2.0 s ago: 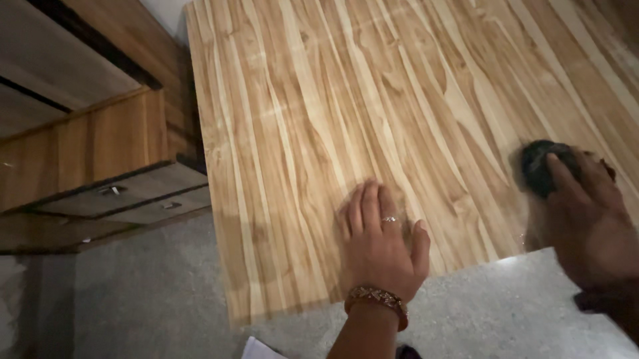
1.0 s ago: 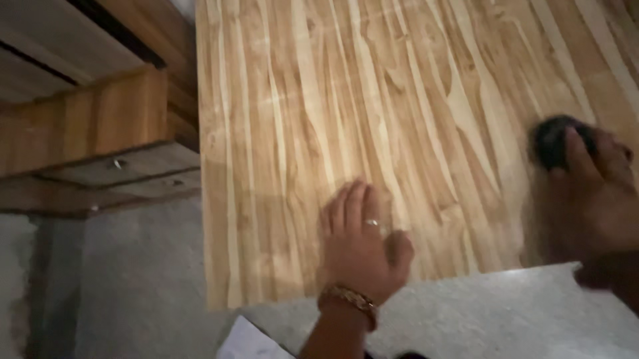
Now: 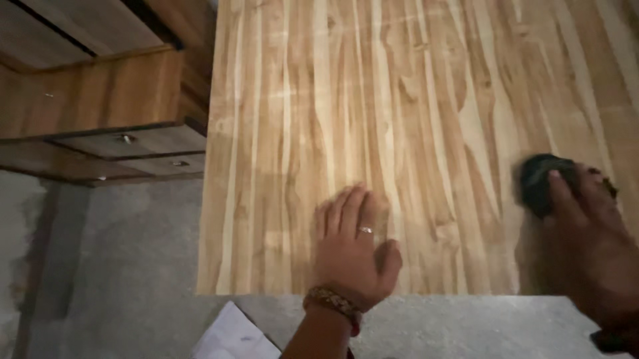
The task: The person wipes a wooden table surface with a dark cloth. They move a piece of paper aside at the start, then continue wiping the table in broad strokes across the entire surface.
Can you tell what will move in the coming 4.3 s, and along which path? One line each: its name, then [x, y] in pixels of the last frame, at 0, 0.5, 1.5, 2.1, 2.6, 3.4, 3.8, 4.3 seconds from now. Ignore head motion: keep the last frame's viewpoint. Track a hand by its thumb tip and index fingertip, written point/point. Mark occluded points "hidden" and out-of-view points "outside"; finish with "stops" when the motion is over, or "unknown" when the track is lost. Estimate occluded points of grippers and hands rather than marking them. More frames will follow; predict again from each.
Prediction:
dark cloth: [551, 183] [467, 151] [468, 102] [414, 100] [411, 64] [446, 52] [447, 72] [556, 116]
left hand: [390, 244]/[367, 196] [386, 247]/[362, 196] [367, 147]/[337, 113] [368, 137]/[337, 108] [367, 127]/[336, 100] [386, 103]/[371, 69] [400, 95]/[372, 65] [403, 75]/[373, 42]
right hand: [555, 222]/[558, 178] [475, 188]/[474, 150] [458, 149]/[465, 132] [407, 150]/[410, 122] [399, 106]/[399, 67] [446, 83]/[454, 49] [450, 101]/[452, 68] [522, 132]/[569, 114]

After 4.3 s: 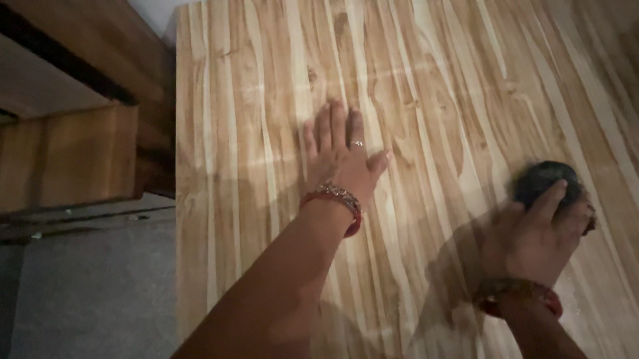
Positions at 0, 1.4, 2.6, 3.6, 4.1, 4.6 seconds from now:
dark cloth: [549, 189] [510, 87] [395, 73] [439, 57] [399, 103] [372, 52]
left hand: [389, 146]/[353, 104] [384, 138]/[352, 95] [385, 141]/[347, 99] [384, 139]/[346, 96] stops
right hand: [514, 204]/[562, 188] [470, 121]/[518, 81] [392, 116]/[389, 83] [424, 103]/[431, 68] [415, 95]/[416, 73] [366, 107]/[365, 84]

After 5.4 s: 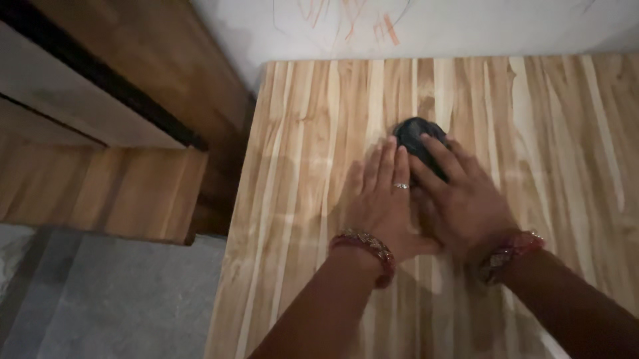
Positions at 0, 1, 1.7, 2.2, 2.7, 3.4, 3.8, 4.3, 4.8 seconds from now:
dark cloth: [422, 145] [449, 99] [493, 57] [565, 54] [577, 61] [539, 104] [550, 134] [553, 173] [616, 229]
left hand: [439, 248]/[400, 144] [456, 208]/[405, 126] [459, 203]/[406, 121] [463, 203]/[406, 124] [463, 204]/[406, 123] [458, 206]/[406, 123] [456, 216]/[405, 133] [507, 211]/[485, 168] [540, 221]/[515, 172]
right hand: [420, 203]/[414, 171] [452, 134]/[459, 102] [453, 76]/[488, 50] [523, 77]/[563, 50] [551, 132]/[546, 99] [536, 175]/[515, 143] [525, 196]/[549, 155] [542, 224]/[565, 185] [588, 294]/[603, 240]

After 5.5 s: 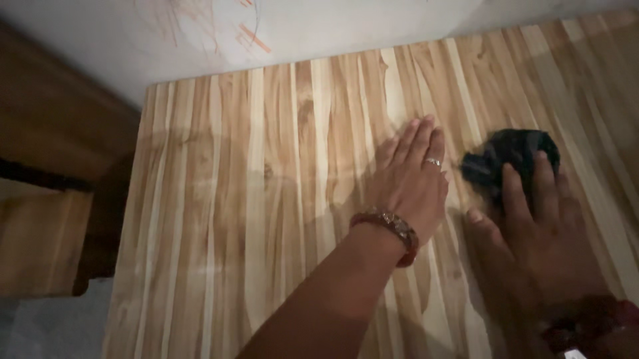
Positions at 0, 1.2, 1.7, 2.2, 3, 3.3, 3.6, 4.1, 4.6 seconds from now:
dark cloth: [512, 163] [584, 22] [629, 9] outside [560, 70] [597, 62] [628, 66] outside outside
left hand: [444, 171]/[437, 127] [463, 129]/[444, 85] stops
right hand: [478, 219]/[509, 169] [541, 78]/[555, 45] [583, 70]/[592, 44] [592, 75]/[617, 44] [565, 113]/[567, 78] [561, 128]/[573, 87] [598, 111]/[623, 76] [614, 164]/[615, 133] [598, 127]/outside

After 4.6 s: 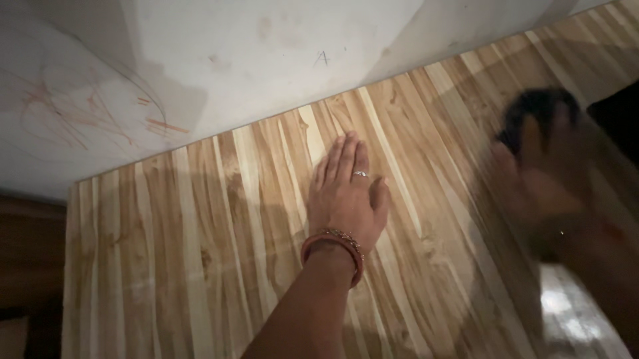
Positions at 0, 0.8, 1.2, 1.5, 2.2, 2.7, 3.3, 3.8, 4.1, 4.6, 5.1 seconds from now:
dark cloth: [539, 120] [487, 143] [503, 176] [509, 188] [602, 227] [586, 190] [619, 259] outside [566, 268] outside outside
left hand: [380, 177]/[356, 141] [379, 178]/[357, 142] [379, 178]/[356, 141] [380, 180]/[360, 143] [456, 276]/[418, 221] [456, 281]/[415, 229] [454, 281]/[419, 229] [452, 281]/[417, 230] [455, 282]/[420, 230] [450, 277]/[416, 227] [469, 338]/[417, 274]
right hand: [496, 154]/[538, 117] [449, 174]/[493, 146] [449, 210]/[500, 180] [470, 222]/[514, 184] [540, 256]/[597, 216] [526, 221]/[581, 177] [533, 287]/[605, 250] outside [485, 310]/[554, 258] outside outside

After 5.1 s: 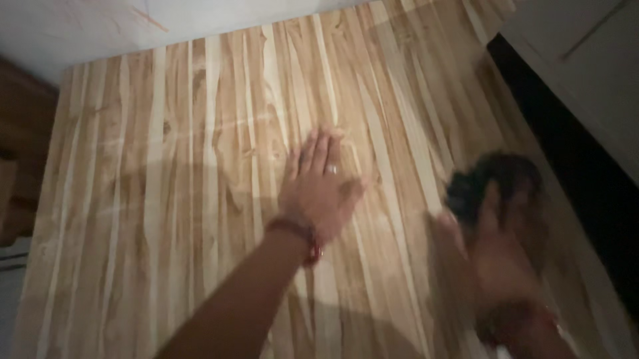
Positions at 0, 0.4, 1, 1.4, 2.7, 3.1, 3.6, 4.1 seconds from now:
dark cloth: [493, 187] [490, 169] [547, 258] [498, 213] [454, 317] [515, 315] [568, 329] [581, 337]
left hand: [362, 178]/[333, 136] [361, 216]/[330, 172] [361, 215]/[330, 172] [362, 216]/[331, 174] [385, 328]/[360, 265] [396, 339]/[370, 272] [430, 347]/[405, 281] [425, 332]/[409, 272]
right hand: [435, 227]/[493, 185] [426, 212]/[473, 158] [461, 266]/[516, 246] [443, 235]/[504, 207] outside/[455, 321] outside/[512, 320] outside/[574, 326] outside/[586, 336]

